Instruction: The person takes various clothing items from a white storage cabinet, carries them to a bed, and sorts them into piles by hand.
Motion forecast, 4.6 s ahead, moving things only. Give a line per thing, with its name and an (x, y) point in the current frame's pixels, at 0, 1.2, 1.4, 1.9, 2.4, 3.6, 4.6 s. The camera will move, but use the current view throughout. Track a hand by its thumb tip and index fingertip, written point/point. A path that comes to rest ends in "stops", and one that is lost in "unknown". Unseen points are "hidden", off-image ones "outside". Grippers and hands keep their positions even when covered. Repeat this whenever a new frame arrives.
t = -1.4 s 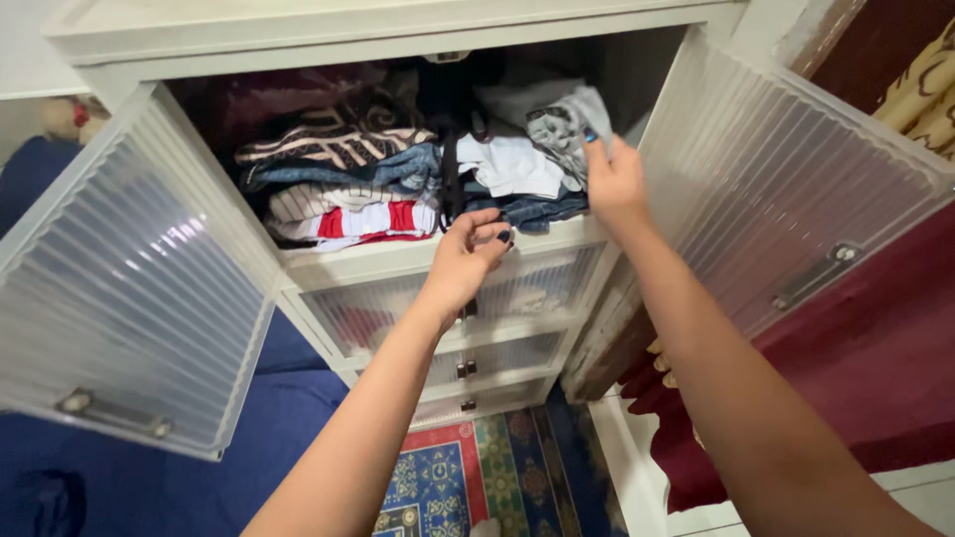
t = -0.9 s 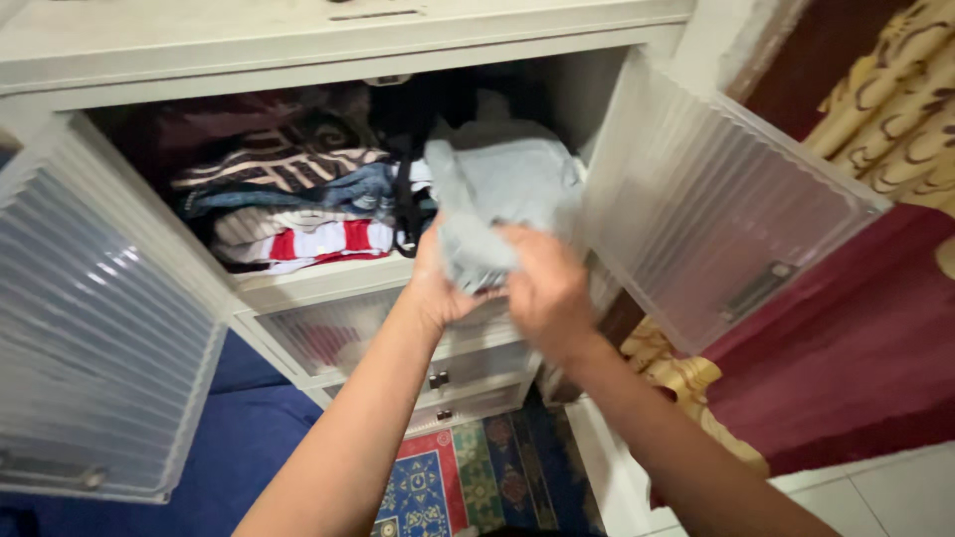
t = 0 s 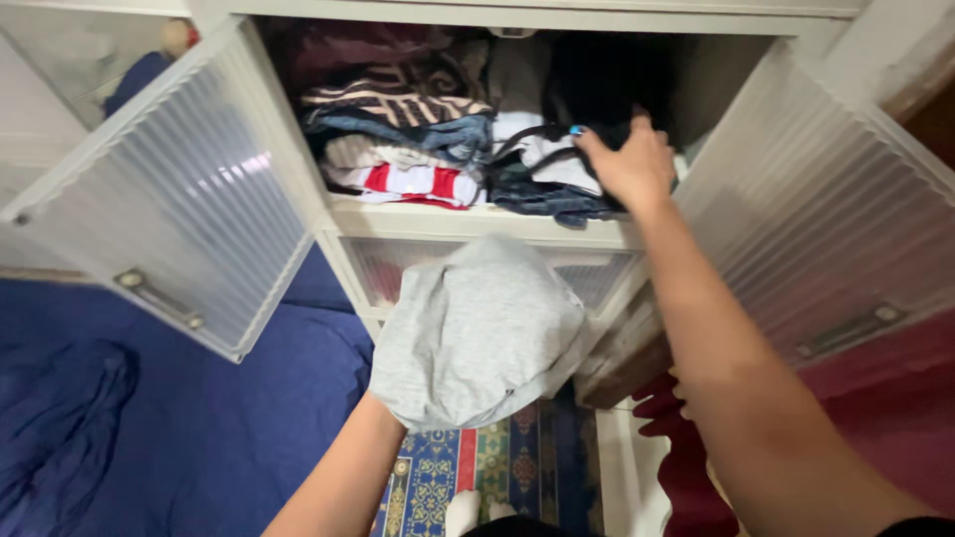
light grey garment: (477, 331) (431, 363) (413, 319) (323, 360) outside hidden outside
black strappy top: (597, 104) (477, 266) (477, 290) (426, 340) (183, 526) outside outside
ribbed translucent cabinet door: (179, 194) (179, 194) (179, 194) outside outside hidden hidden
left hand: (427, 277)/(470, 272) (459, 288)/(486, 280) (425, 269)/(461, 257) (271, 309)/(345, 277) (147, 505)/(205, 477) unknown
right hand: (581, 139)/(643, 101) (468, 352)/(457, 301) (513, 274)/(521, 250) (441, 286)/(424, 273) (205, 499)/(239, 379) outside outside

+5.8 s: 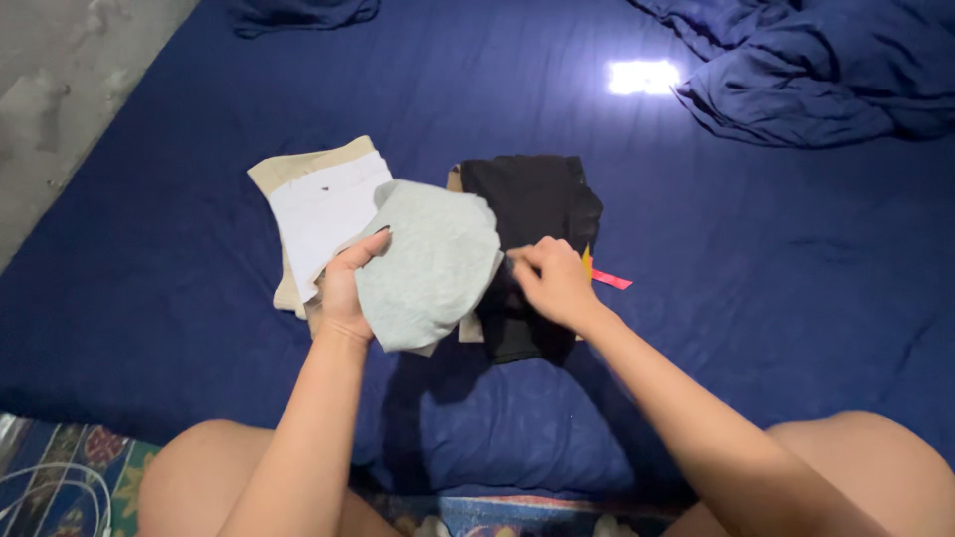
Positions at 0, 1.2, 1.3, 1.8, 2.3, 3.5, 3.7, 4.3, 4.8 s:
light grey garment: (427, 261) (537, 235) (536, 234) (566, 221) (566, 221) (566, 221) (566, 221) hidden hidden
black strappy top: (534, 216) (567, 312) (567, 312) (567, 312) (567, 312) hidden hidden hidden hidden
left hand: (380, 236)/(410, 223) (509, 272)/(495, 258) (509, 283)/(477, 248) (521, 308)/(531, 254) (557, 197)/(529, 122) unknown
right hand: (513, 275)/(508, 258) (577, 263)/(594, 260) (574, 267)/(602, 241) (540, 305)/(550, 240) (675, 233)/(713, 162) unknown

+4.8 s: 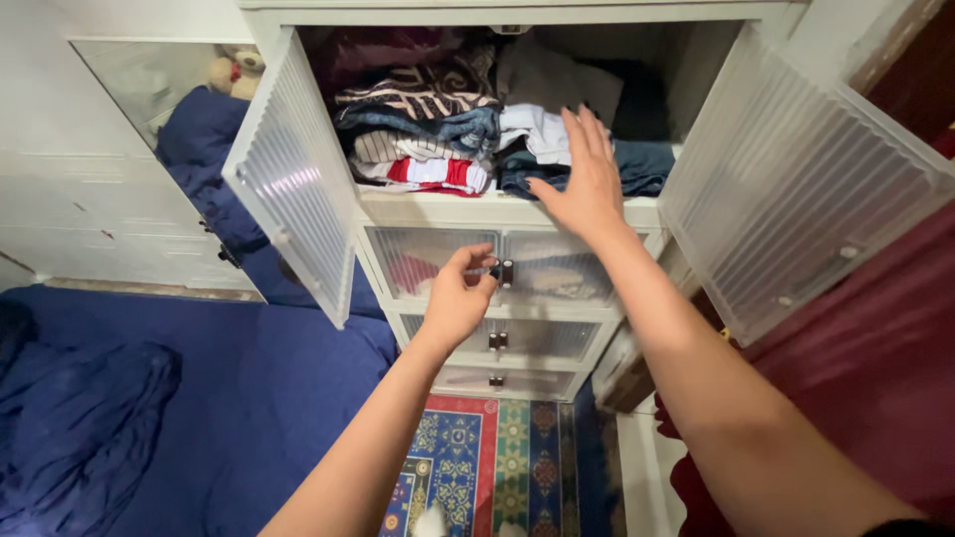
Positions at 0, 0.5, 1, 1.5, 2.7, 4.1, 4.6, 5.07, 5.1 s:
white strappy top: (537, 131) (528, 122) (463, 219) (451, 317) (428, 331) (424, 336) (415, 354) (407, 354) (403, 360)
black and gold patterned garment: hidden hidden hidden (463, 170) (463, 170) (463, 170) (496, 178) (414, 241) (386, 275)
left hand: (491, 279)/(489, 248) (497, 240)/(498, 221) (424, 229)/(474, 227) (415, 276)/(460, 270) (400, 273)/(446, 259) (396, 293)/(442, 289) (388, 286)/(437, 281) (379, 297)/(429, 293) (378, 299)/(428, 296)
right hand: (534, 183)/(568, 114) (548, 125)/(558, 127) (470, 292)/(464, 246) (520, 299)/(529, 279) (463, 306)/(488, 275) (485, 188)/(502, 155) (583, 164)/(577, 151) (464, 312)/(457, 280) (455, 339)/(435, 306)

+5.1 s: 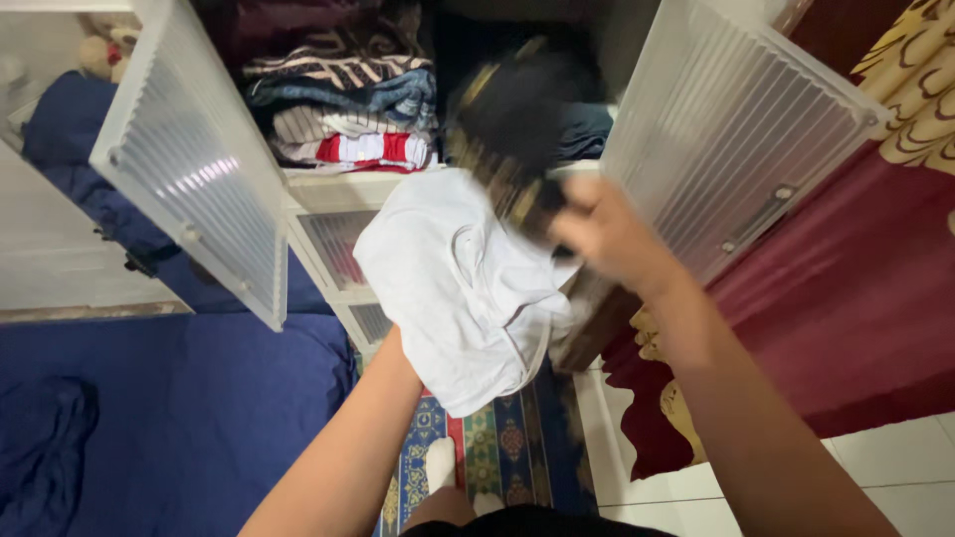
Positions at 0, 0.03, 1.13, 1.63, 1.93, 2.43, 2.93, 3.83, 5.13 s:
white strappy top: (463, 291) (459, 297) (343, 404) outside outside outside outside outside outside
black and gold patterned garment: (515, 134) (483, 182) (384, 378) (167, 458) outside outside outside outside outside
left hand: (421, 236)/(470, 224) (420, 239)/(469, 227) (318, 385)/(381, 356) outside outside outside outside outside outside
right hand: (545, 222)/(525, 192) (539, 253)/(506, 223) (335, 374)/(355, 325) outside outside outside outside outside (90, 532)/(96, 525)

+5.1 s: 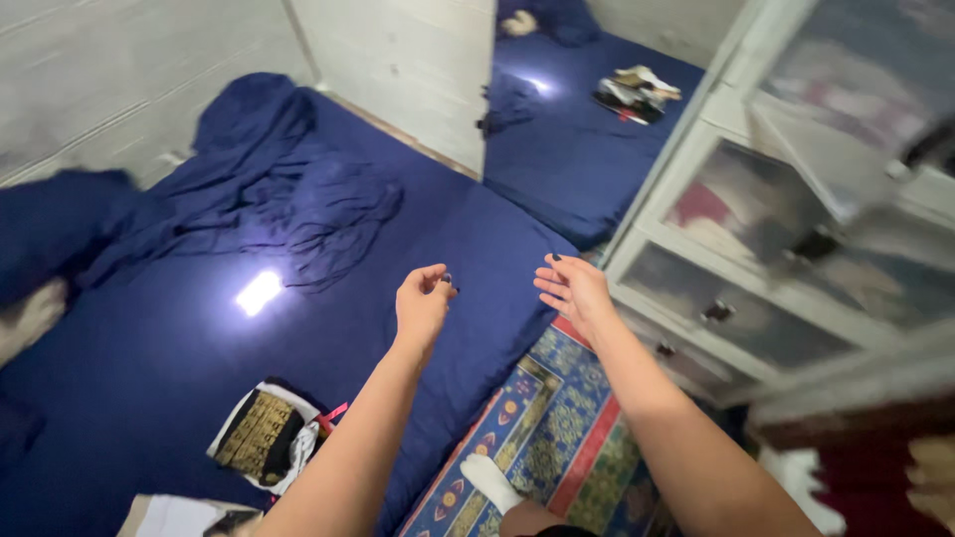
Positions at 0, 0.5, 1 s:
left hand: (445, 278)/(444, 270) (615, 299)/(614, 290) (823, 314)/(824, 287)
right hand: (556, 260)/(548, 259) (757, 327)/(740, 319) (950, 355)/(925, 343)

